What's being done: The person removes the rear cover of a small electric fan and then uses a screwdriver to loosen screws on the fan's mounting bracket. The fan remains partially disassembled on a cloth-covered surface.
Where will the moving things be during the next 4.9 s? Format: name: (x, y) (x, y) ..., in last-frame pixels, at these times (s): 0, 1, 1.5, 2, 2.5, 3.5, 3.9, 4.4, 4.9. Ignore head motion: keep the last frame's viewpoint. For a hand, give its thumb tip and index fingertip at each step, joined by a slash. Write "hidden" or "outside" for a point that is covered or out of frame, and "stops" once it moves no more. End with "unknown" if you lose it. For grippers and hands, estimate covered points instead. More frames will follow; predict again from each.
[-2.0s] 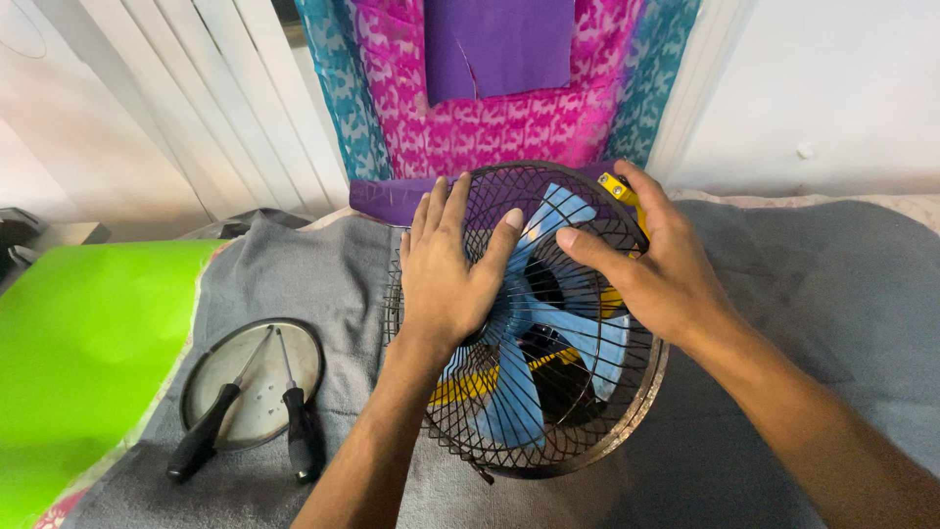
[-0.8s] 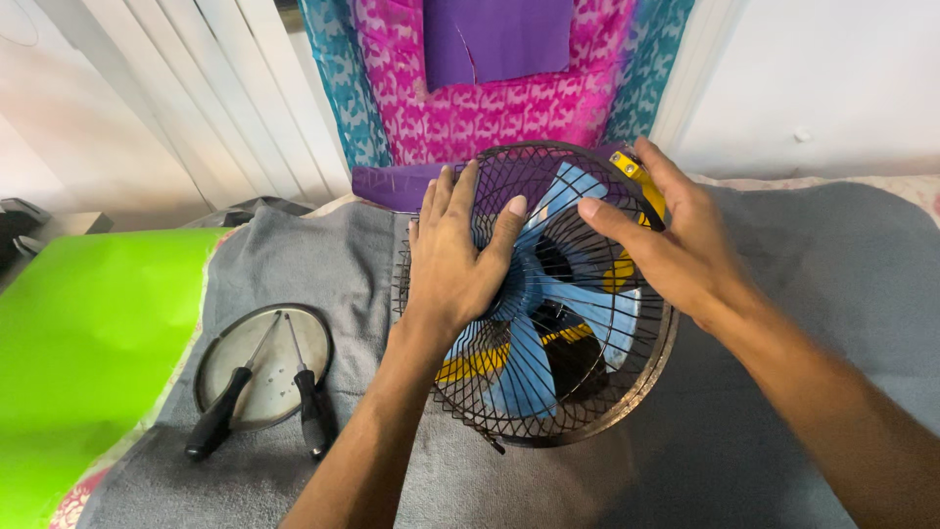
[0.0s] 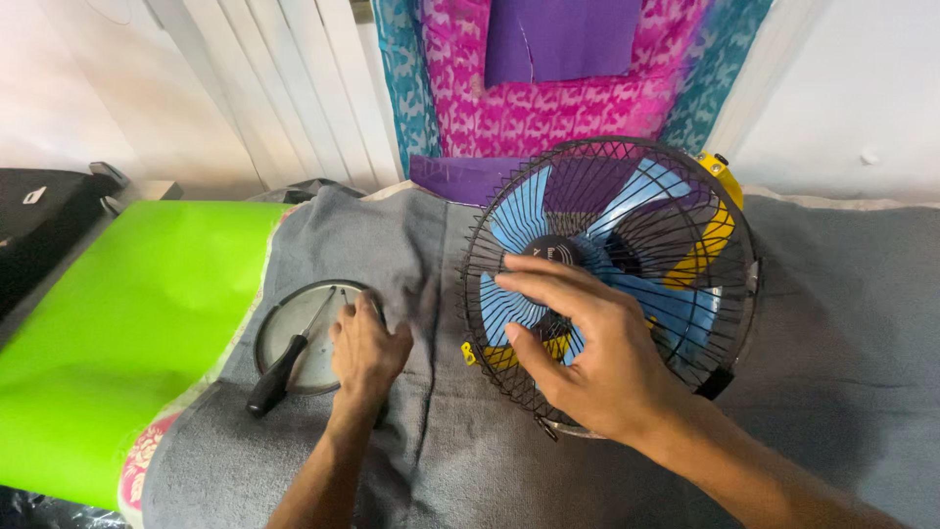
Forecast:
small caged fan with blue blades: (611, 288) (611, 288) (611, 288) (611, 288) (611, 288) (611, 288) (581, 276) (582, 279) (578, 285)
large black-handled screwdriver: hidden (375, 306) (463, 291) (646, 239) outside (813, 288) (718, 351) (721, 348) (726, 342)
left hand: (403, 329)/(370, 302) (385, 292)/(380, 274) (470, 252)/(463, 248) (482, 191)/(514, 203) (664, 221)/(678, 225) (470, 258)/(420, 260) (419, 285)/(461, 302) (426, 277)/(483, 298) (439, 265)/(490, 287)
right hand: (511, 331)/(501, 281) (452, 360)/(449, 297) (489, 363)/(484, 252) (671, 241)/(658, 201) (835, 199)/(798, 200) (788, 262)/(796, 271) (690, 331)/(689, 340) (661, 365)/(681, 323) (681, 286)/(654, 295)

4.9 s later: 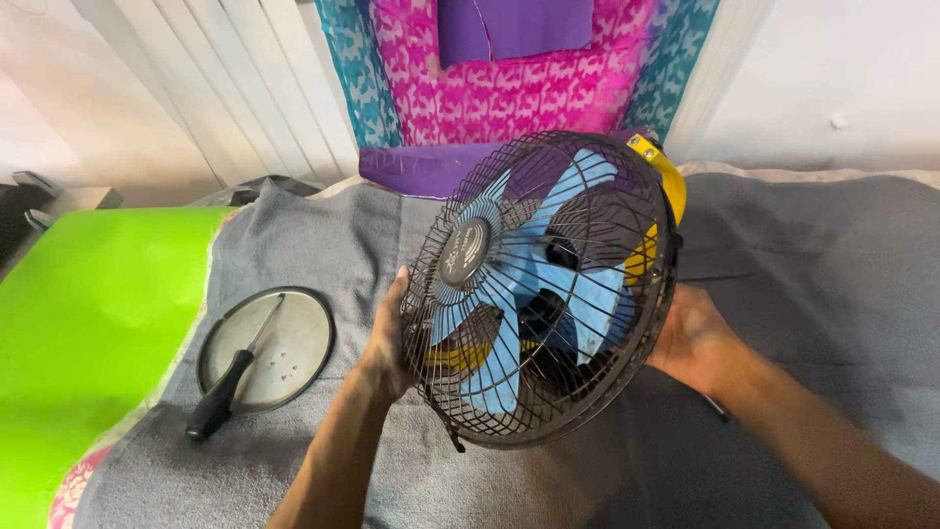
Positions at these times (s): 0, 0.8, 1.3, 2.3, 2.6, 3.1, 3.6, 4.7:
small caged fan with blue blades: (543, 288) (542, 278) (541, 273) (531, 274) (547, 285) (568, 285) (566, 288) (559, 278)
blue plastic motor cover: hidden (610, 337) (619, 336) (619, 334) (654, 325) (666, 323) (751, 318) (757, 249)
left hand: (400, 268)/(458, 287) (417, 264)/(455, 281) (421, 259)/(461, 272) (417, 259)/(456, 278) (410, 263)/(418, 281) (478, 230)/(427, 187) (471, 229)/(427, 193) (465, 236)/(424, 196)
right hand: (655, 278)/(628, 288) (638, 285)/(597, 292) (646, 286)/(603, 295) (638, 282)/(609, 294) (664, 304)/(657, 277) (675, 299)/(674, 285) (769, 300)/(764, 300) (739, 255)/(788, 200)

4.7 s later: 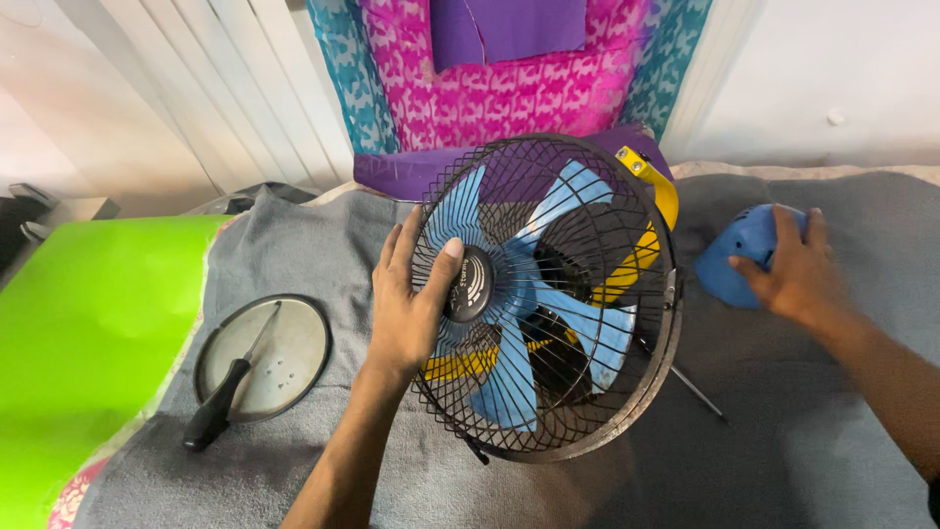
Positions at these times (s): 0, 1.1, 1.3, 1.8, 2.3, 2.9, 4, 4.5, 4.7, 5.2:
small caged fan with blue blades: (543, 297) (541, 295) (546, 292) (542, 292) (545, 293) (570, 301) (589, 305) stops
blue plastic motor cover: (749, 256) (770, 262) stops
left hand: (455, 250)/(414, 210) (406, 229)/(403, 228) (400, 229)/(442, 264) (393, 235)/(440, 260) (389, 242)/(445, 264) (385, 288)/(443, 294) (420, 349)/(445, 345) (395, 285)/(465, 306) (399, 230)/(461, 249) (529, 130)/(552, 170)
right hand: (732, 262)/(779, 207) (676, 297)/(597, 304) (718, 303)/(593, 302) (639, 348)/(592, 317) (685, 256)/(658, 258) (634, 252)/(615, 257) (650, 228)/(618, 244) (755, 236)/(698, 256) (781, 252)/(705, 272) (724, 315)/(668, 293)

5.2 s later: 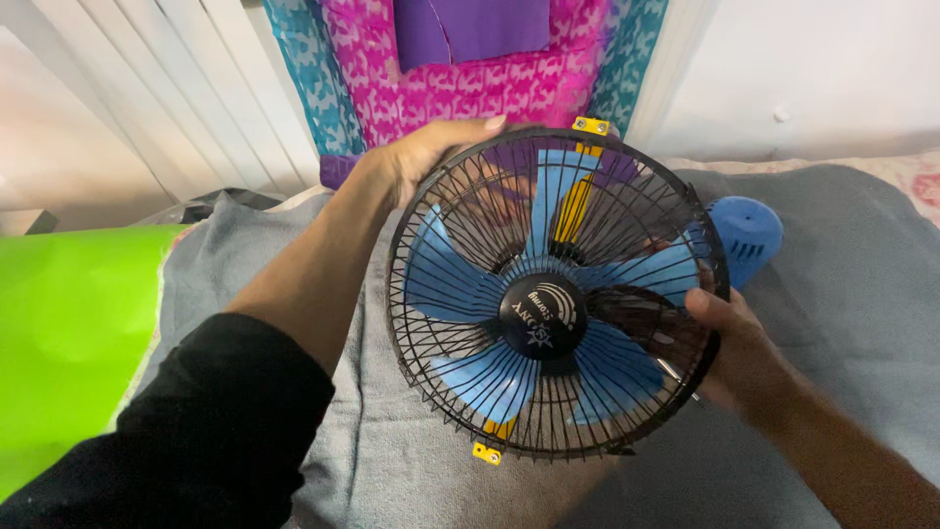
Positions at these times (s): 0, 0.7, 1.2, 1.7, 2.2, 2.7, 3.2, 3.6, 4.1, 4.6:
large black-handled screwdriver: (634, 338) (634, 338) (634, 338) (634, 338) (674, 327) (726, 320) (751, 334) (712, 261) hidden hidden
left hand: (499, 120)/(524, 162) (561, 118)/(588, 136) (485, 136)/(498, 135) (477, 140)/(489, 134) (487, 157)/(449, 130) (508, 140)/(506, 122) (701, 213)/(672, 174) (563, 165)/(569, 179) (508, 124)/(509, 139) (457, 139)/(476, 97)
right hand: (694, 294)/(641, 277) (719, 263)/(654, 253) (671, 198)/(640, 209) (669, 266)/(657, 278) (666, 324)/(665, 327) (744, 288)/(719, 308) (678, 274)/(699, 295) (624, 246)/(628, 247) (814, 64)/(795, 1) (674, 48)/outside

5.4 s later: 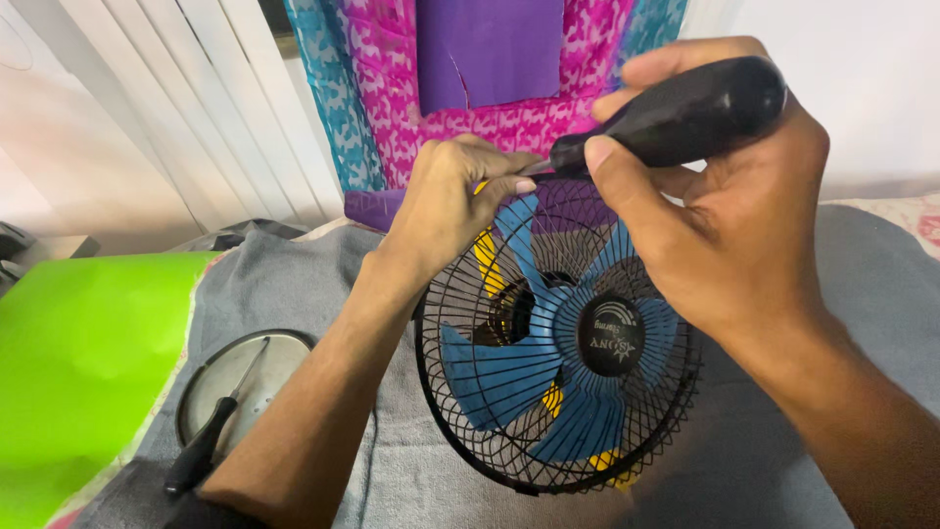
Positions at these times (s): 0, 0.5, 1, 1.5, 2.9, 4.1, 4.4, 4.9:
large black-handled screwdriver: (609, 144) (610, 154) (613, 187) (613, 180) (621, 196) (619, 198) (621, 199) (613, 204)
left hand: (531, 184)/(531, 156) (532, 191)/(524, 174) (534, 189)/(538, 171) (535, 182)/(537, 168) (528, 188)/(554, 169) (534, 179)/(557, 161) (547, 192)/(556, 171) (536, 186)/(556, 174)
right hand: (595, 145)/(638, 77) (571, 169)/(598, 120) (556, 195)/(583, 164) (573, 198)/(584, 162) (571, 195)/(595, 172) (599, 219)/(599, 175) (568, 218)/(596, 169) (593, 221)/(596, 190)

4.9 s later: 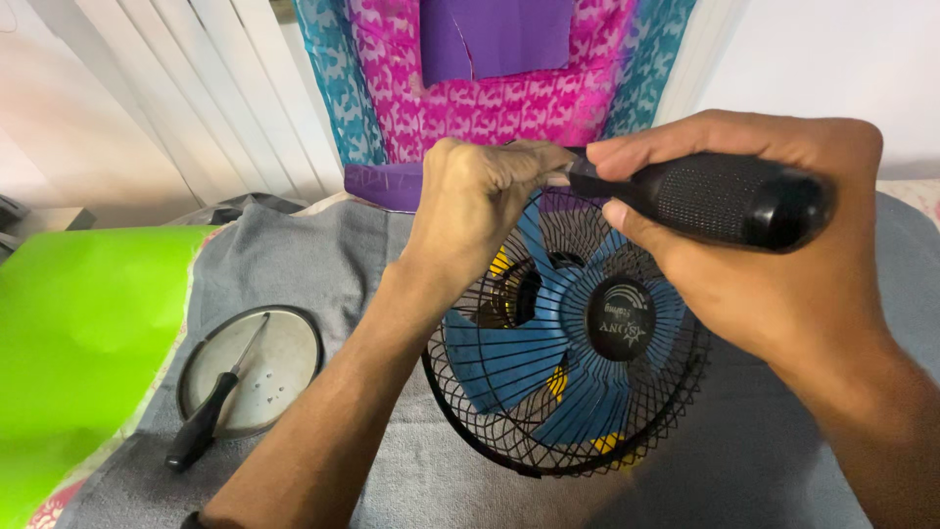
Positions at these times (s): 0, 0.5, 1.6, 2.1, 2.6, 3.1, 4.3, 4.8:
large black-handled screwdriver: (634, 187) (651, 177) (641, 192) (645, 183) (635, 184) (646, 148) (634, 143) (632, 161)
left hand: (543, 165)/(565, 152) (538, 178)/(588, 143) (560, 185)/(570, 146) (558, 170)/(569, 147) (562, 175)/(586, 142) (550, 157)/(573, 126) (557, 154)/(570, 136) (554, 157)/(552, 136)
right hand: (608, 204)/(613, 170) (599, 187)/(624, 147) (599, 199)/(610, 167) (598, 199)/(618, 158) (575, 215)/(600, 166) (611, 166)/(629, 119) (579, 170)/(611, 116) (585, 195)/(601, 134)

